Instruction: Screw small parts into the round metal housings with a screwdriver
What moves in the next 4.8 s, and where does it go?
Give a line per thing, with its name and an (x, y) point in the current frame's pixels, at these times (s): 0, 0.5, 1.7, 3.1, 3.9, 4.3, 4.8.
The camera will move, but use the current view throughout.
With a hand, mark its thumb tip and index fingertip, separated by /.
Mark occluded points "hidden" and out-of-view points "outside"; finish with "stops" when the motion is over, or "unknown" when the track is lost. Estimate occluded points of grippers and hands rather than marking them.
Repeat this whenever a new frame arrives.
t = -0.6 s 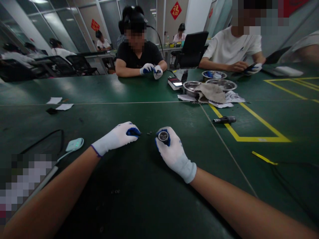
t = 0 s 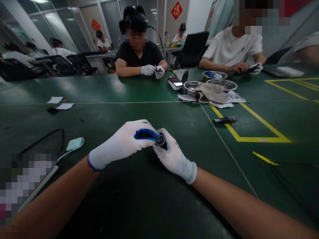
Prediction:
round metal housing with shaft: (160, 140) (159, 148) (140, 110) (150, 102) stops
round metal housing with shaft: (229, 120) (229, 120) (229, 120) (163, 142) (171, 145) (158, 146) (162, 141)
short dark metal sleeve: (218, 121) (218, 121) (218, 121) (148, 145) (137, 137) (144, 140) (145, 90)
left hand: (156, 141)/(158, 139) (156, 148)/(155, 148) (141, 113)/(143, 107) (153, 147)/(146, 152) (142, 130)/(144, 140) (146, 137)/(144, 138) (133, 87)/(140, 94)
right hand: (152, 144)/(154, 142) (148, 151)/(150, 150) (177, 125)/(182, 118) (154, 137)/(161, 140) (160, 141)/(167, 136) (152, 144)/(154, 141) (155, 137)/(157, 139)

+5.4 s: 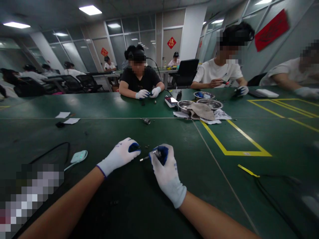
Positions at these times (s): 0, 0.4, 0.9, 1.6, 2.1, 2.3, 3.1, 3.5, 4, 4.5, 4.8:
round metal housing with shaft: (157, 153) (153, 155) (151, 161) (152, 161) (163, 153) (160, 156) (157, 161) (156, 162) (157, 158) stops
left hand: (140, 150)/(138, 148) (137, 146)/(139, 144) (150, 161)/(151, 160) (152, 162)/(151, 165) (139, 148)/(143, 144) (143, 154)/(142, 153) (155, 163)/(158, 162) (156, 162)/(156, 165) (139, 150)/(140, 144) (141, 151)/(142, 149) (141, 151)/(143, 148)
right hand: (152, 152)/(156, 148) (149, 157)/(151, 149) (147, 165)/(146, 164) (147, 165)/(145, 162) (160, 155)/(159, 151) (156, 158)/(156, 153) (150, 160)/(152, 160) (149, 161)/(150, 162) (155, 162)/(154, 156) stops

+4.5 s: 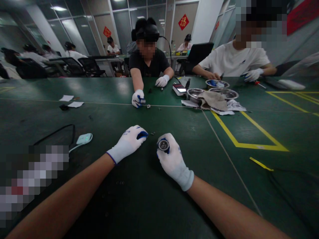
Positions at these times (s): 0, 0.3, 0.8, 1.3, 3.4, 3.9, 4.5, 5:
round metal housing with shaft: (163, 145) (163, 144) (164, 144) (164, 146) hidden (161, 137) (134, 119) (137, 119)
left hand: (145, 137)/(146, 136) (145, 138)/(147, 135) (158, 140)/(160, 135) (163, 147)/(163, 148) (166, 161)/(170, 148) (163, 144)/(162, 134) (138, 119)/(136, 117) (140, 120)/(139, 119)

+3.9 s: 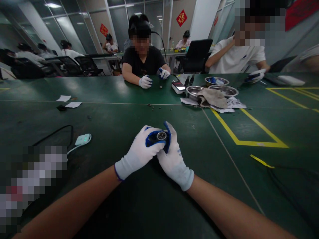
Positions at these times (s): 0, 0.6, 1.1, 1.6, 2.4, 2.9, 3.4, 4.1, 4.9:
round metal housing with shaft: (161, 136) (133, 118) (136, 118) (137, 119) stops
left hand: (164, 143)/(162, 133) (138, 118)/(135, 116) (139, 120)/(138, 118) (141, 121)/(140, 119) stops
right hand: (156, 144)/(165, 123) (152, 150)/(151, 136) (151, 107)/(156, 102) (154, 114)/(153, 109) (215, 131)/(216, 124) (232, 132)/(248, 121) (226, 137)/(237, 131) (222, 139)/(239, 135) (219, 135)/(237, 133)

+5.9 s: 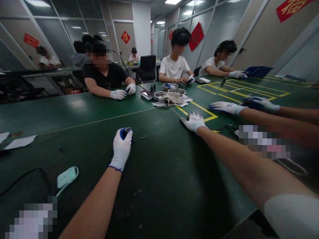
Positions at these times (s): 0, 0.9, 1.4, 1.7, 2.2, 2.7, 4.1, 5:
round metal housing with shaft: (128, 131) (127, 131) (133, 130) (128, 129) (132, 130) (134, 131) (134, 131) (137, 132)
left hand: (131, 131)/(129, 130) (131, 131)/(129, 130) (135, 131)/(134, 128) (132, 129)/(131, 128) (135, 131)/(134, 130) (137, 133)/(135, 129) (137, 132)/(136, 130) (136, 133)/(137, 131)
right hand: (180, 117)/(189, 113) (154, 123)/(149, 122) (152, 124)/(143, 123) unknown

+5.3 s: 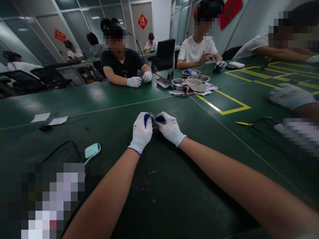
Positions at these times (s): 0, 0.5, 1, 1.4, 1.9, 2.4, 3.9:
round metal housing with shaft: (152, 118) (150, 118) (149, 115) (148, 114) (149, 115) (145, 115) (145, 115)
left hand: (149, 118)/(151, 117) (146, 117)/(148, 117) (147, 114)/(147, 113) (146, 114)/(146, 113) (147, 114)/(147, 115) (142, 114)/(143, 115) (143, 115)/(142, 115)
right hand: (153, 121)/(156, 122) (152, 121)/(151, 124) (152, 121)/(154, 122) (153, 121)/(152, 124) (152, 120)/(154, 123) (163, 113)/(158, 114) (150, 121)/(149, 122)

